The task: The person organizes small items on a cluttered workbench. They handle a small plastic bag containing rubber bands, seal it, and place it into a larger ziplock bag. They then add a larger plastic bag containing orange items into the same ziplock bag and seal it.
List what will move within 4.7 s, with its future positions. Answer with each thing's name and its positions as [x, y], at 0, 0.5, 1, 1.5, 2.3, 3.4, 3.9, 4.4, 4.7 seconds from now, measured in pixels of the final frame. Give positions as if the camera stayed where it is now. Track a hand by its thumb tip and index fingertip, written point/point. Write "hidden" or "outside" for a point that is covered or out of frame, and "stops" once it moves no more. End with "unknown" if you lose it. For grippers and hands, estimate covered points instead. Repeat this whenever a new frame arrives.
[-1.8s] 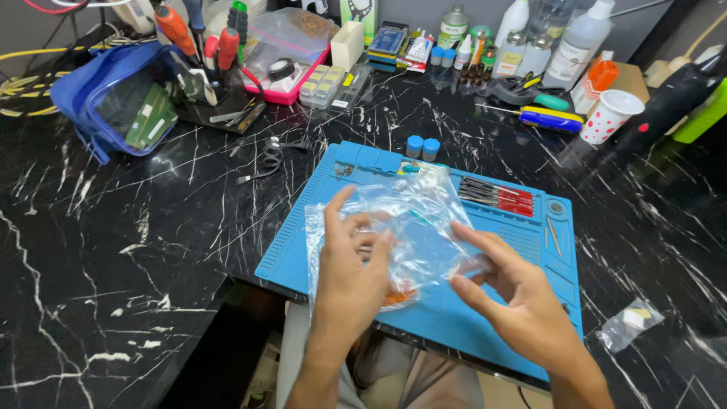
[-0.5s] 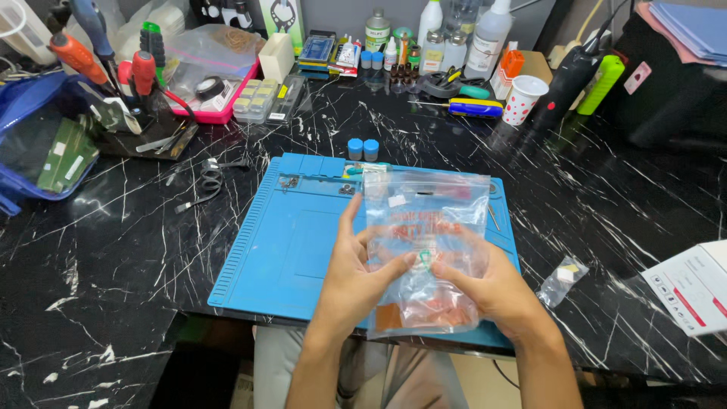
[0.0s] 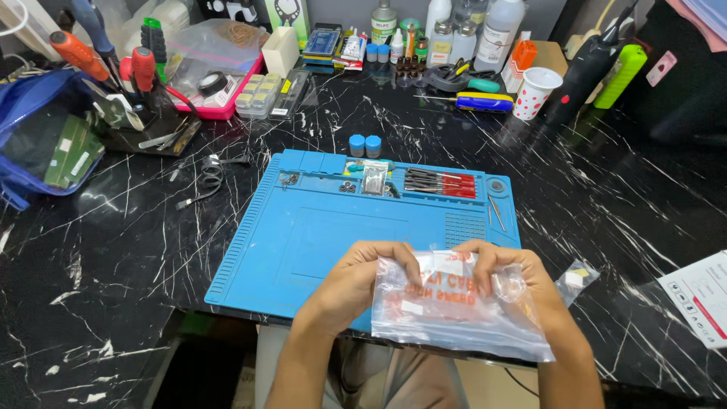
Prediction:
clear plastic bags with orange print: [454, 301] [439, 288] [420, 271] [418, 272] [411, 275] [226, 225] [93, 210] outside outside
left hand: [401, 277]/[418, 285] [424, 283]/[412, 242] [419, 257]/[398, 232] [388, 262]/[414, 228] [395, 254]/[414, 239] [202, 240]/[213, 211] [83, 207]/[87, 221] outside outside
right hand: [471, 288]/[483, 297] [457, 285]/[467, 258] [447, 274]/[449, 256] [409, 278]/[408, 256] [430, 267]/[426, 274] [247, 230]/[226, 195] [92, 238]/[67, 224] [36, 151]/[3, 130] outside

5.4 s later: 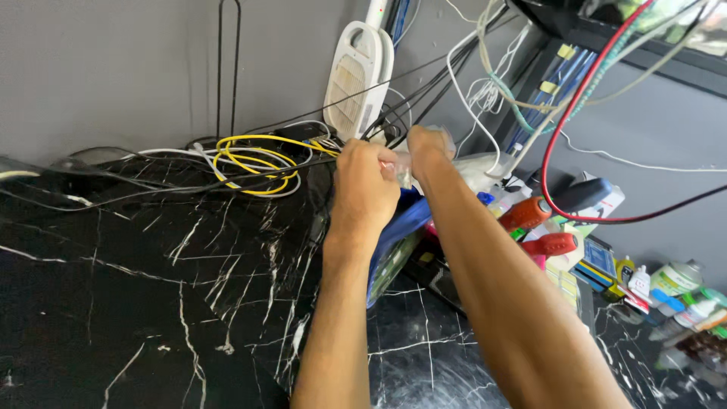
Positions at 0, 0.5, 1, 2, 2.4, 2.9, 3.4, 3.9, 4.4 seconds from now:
clear plastic bags with orange print: [394, 169] [391, 166] [391, 171] [367, 173] [325, 216] hidden hidden hidden outside
large stuffed ziplock bag with red seal: [437, 145] [435, 144] [428, 130] [445, 146] [475, 209] hidden outside outside outside
left hand: [385, 167]/[394, 159] [380, 167]/[392, 155] [376, 170]/[391, 157] [366, 188]/[370, 160] [292, 193]/[309, 160] unknown
right hand: [406, 131]/[411, 137] [413, 144]/[411, 140] [417, 129]/[414, 124] [458, 143]/[477, 109] [505, 242]/[482, 162] outside outside outside outside

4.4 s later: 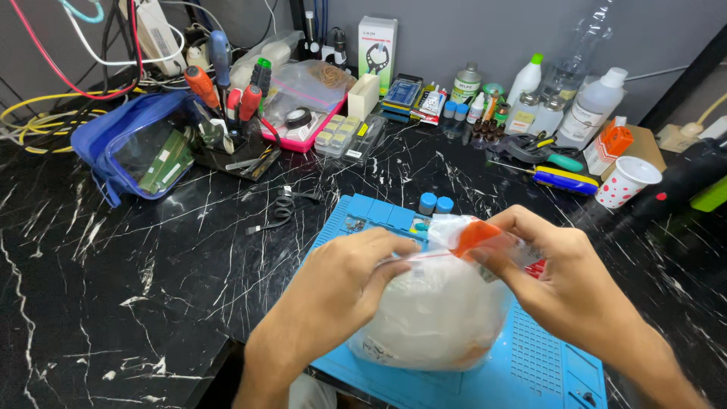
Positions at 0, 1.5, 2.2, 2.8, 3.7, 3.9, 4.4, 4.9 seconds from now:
clear plastic bags with orange print: [483, 241] [477, 344] [456, 363] [456, 367] [431, 357] [439, 370] [452, 371] [454, 364]
large stuffed ziplock bag with red seal: [429, 309] [404, 332] [396, 332] [397, 336] [396, 334] [392, 337] [405, 339] [417, 338]
left hand: [410, 267]/[417, 246] [420, 287]/[420, 285] [419, 291]/[423, 289] [421, 292]/[420, 290] [416, 270]/[411, 280] [426, 285]/[419, 299] [431, 292]/[420, 302] [432, 283]/[421, 290]
right hand: [478, 252]/[478, 251] [458, 305]/[469, 310] [447, 322]/[447, 316] [446, 324]/[454, 324] [437, 308]/[436, 315] [450, 338]/[449, 331] [452, 361]/[464, 345] [464, 353]/[464, 337]

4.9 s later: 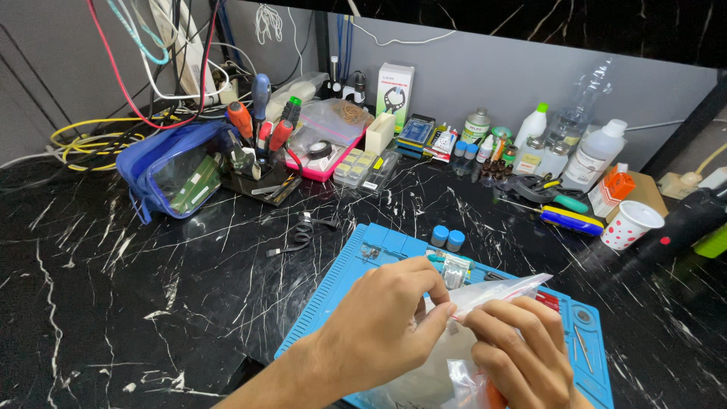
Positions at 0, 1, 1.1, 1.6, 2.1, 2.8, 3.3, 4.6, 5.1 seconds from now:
clear plastic bags with orange print: [474, 386] [487, 364] [485, 364] [490, 358] [487, 372] [490, 387] hidden [411, 291] [409, 298]
large stuffed ziplock bag with red seal: [437, 361] [424, 355] [423, 354] [428, 355] [434, 362] [449, 362] [417, 335] [423, 325] [421, 325]
left hand: [451, 310]/[441, 316] [445, 296]/[441, 314] [446, 296]/[442, 313] [444, 303]/[437, 315] [470, 315]/[445, 323] [456, 307]/[431, 329] [419, 245]/[398, 256] [395, 338]/[381, 332] [400, 317]/[388, 304]
right hand: [485, 375]/[482, 362] [463, 326]/[476, 344] [467, 332]/[477, 346] [468, 341]/[468, 333] [476, 368]/[487, 353] [488, 361]/[501, 374] [489, 384]/[478, 388] [432, 293]/[426, 289] [427, 295]/[436, 301]

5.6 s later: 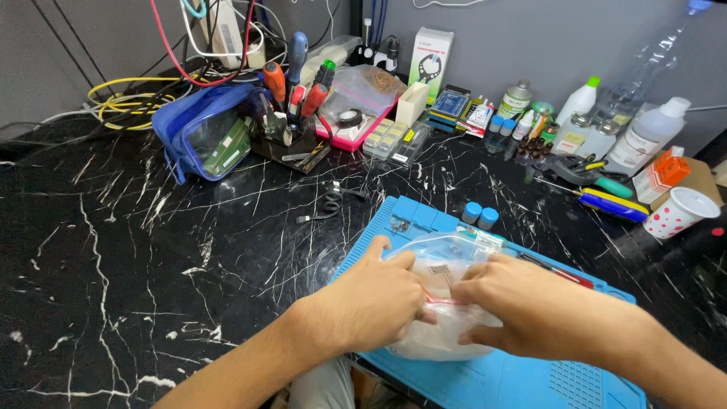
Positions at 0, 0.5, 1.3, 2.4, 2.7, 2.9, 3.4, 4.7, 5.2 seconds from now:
clear plastic bags with orange print: [438, 295] [439, 265] [443, 289] [436, 253] hidden hidden hidden hidden hidden
large stuffed ziplock bag with red seal: [443, 307] [444, 291] [442, 284] [438, 270] [443, 284] [440, 298] [451, 297] [402, 326] [401, 325]
left hand: [402, 312]/[395, 320] [443, 300]/[413, 270] [411, 298]/[410, 294] [420, 271]/[385, 234] [414, 241]/[383, 228] [416, 262]/[381, 218] [457, 304]/[416, 256] [505, 359]/[447, 275] outside/[452, 273]
right hand: [466, 341]/[463, 315] [470, 303]/[470, 304] [455, 295]/[465, 290] [496, 260]/[532, 266] [500, 255]/[527, 225] [473, 321]/[464, 248] [459, 282]/[489, 241] [441, 295]/[444, 275] [455, 316]/[453, 271]

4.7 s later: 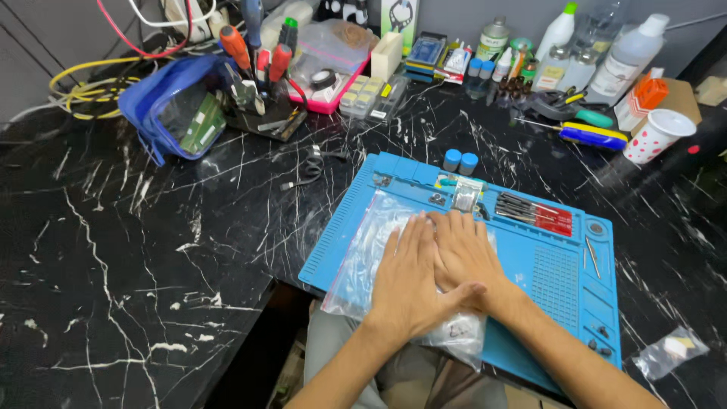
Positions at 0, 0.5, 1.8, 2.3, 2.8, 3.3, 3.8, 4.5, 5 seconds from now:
clear plastic bags with orange print: hidden hidden hidden [455, 216] [471, 209] [446, 211] stops
large stuffed ziplock bag with red seal: [392, 278] [391, 278] [474, 261] [458, 243] [453, 246] stops
left hand: [486, 295]/[430, 226] [487, 352]/[433, 223] [466, 212]/[462, 214] [400, 192]/[398, 191] [404, 191]/[405, 192] [397, 188]/[397, 189] [401, 190]/[400, 191] stops
right hand: [426, 245]/[429, 227] [441, 263]/[436, 221] [478, 226]/[474, 202] [490, 197]/[487, 196] [423, 202]/[426, 202] [424, 195]/[422, 198] [432, 194]/[428, 195] [428, 196]/[426, 193] [442, 202]/[440, 201]

